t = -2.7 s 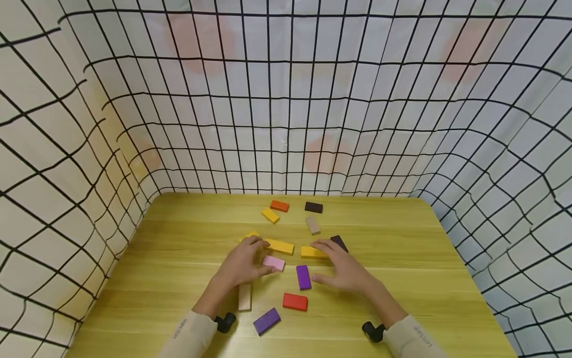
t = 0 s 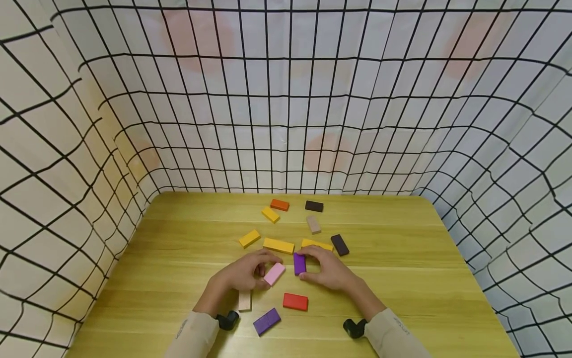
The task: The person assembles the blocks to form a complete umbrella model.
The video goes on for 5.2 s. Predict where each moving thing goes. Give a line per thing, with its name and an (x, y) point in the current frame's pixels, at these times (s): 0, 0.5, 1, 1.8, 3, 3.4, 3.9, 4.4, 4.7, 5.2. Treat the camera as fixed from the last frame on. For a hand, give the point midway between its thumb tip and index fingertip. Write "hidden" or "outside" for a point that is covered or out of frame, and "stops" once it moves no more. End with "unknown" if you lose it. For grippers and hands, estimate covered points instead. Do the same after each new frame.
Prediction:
light pink block: (274, 273) (275, 275) (277, 276) (285, 276) (295, 276) stops
bright purple block: (299, 265) (299, 262) (298, 258) (298, 256) stops
left hand: (280, 273) (282, 276) (284, 276) (292, 276) (300, 275) (298, 274) (298, 274) (299, 274) (298, 273) (298, 267)

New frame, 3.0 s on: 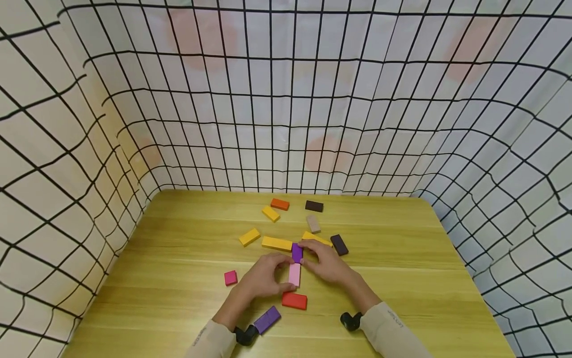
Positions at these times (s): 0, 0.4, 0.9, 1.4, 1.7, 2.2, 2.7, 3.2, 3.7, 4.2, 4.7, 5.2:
left hand: (299, 274) (297, 273) (298, 274) (298, 273) (297, 272) (298, 266) (299, 265) (297, 266) (295, 282) (296, 300) stops

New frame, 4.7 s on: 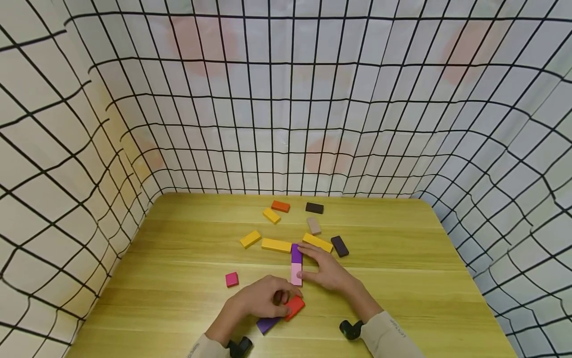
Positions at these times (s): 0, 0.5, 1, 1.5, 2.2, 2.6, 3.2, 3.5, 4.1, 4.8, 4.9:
left hand: (301, 303) (301, 300) (301, 298) (299, 295) (298, 289) (300, 286) (299, 283) (300, 281) (303, 274) stops

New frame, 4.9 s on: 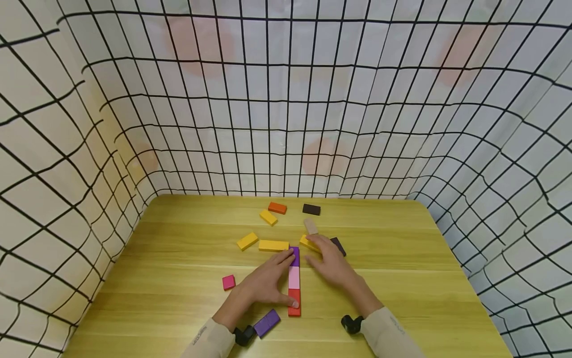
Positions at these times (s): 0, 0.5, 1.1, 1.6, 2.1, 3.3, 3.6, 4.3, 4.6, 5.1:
right hand: (310, 245) (314, 242) (310, 239) (306, 239) (305, 242) (305, 243) (306, 244) (299, 266) stops

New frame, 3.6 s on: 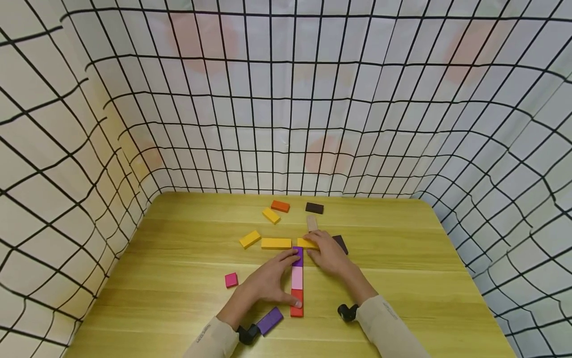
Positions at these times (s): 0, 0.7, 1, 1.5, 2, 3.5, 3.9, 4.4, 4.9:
right hand: (309, 242) (302, 265) stops

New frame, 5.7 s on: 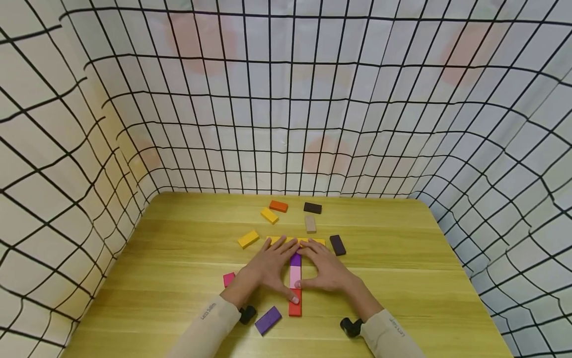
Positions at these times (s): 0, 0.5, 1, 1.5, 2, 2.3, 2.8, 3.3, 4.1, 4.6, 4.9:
right hand: (300, 266) (301, 266) (301, 266) (302, 264) (324, 245) (332, 244) (338, 245) (333, 239) stops

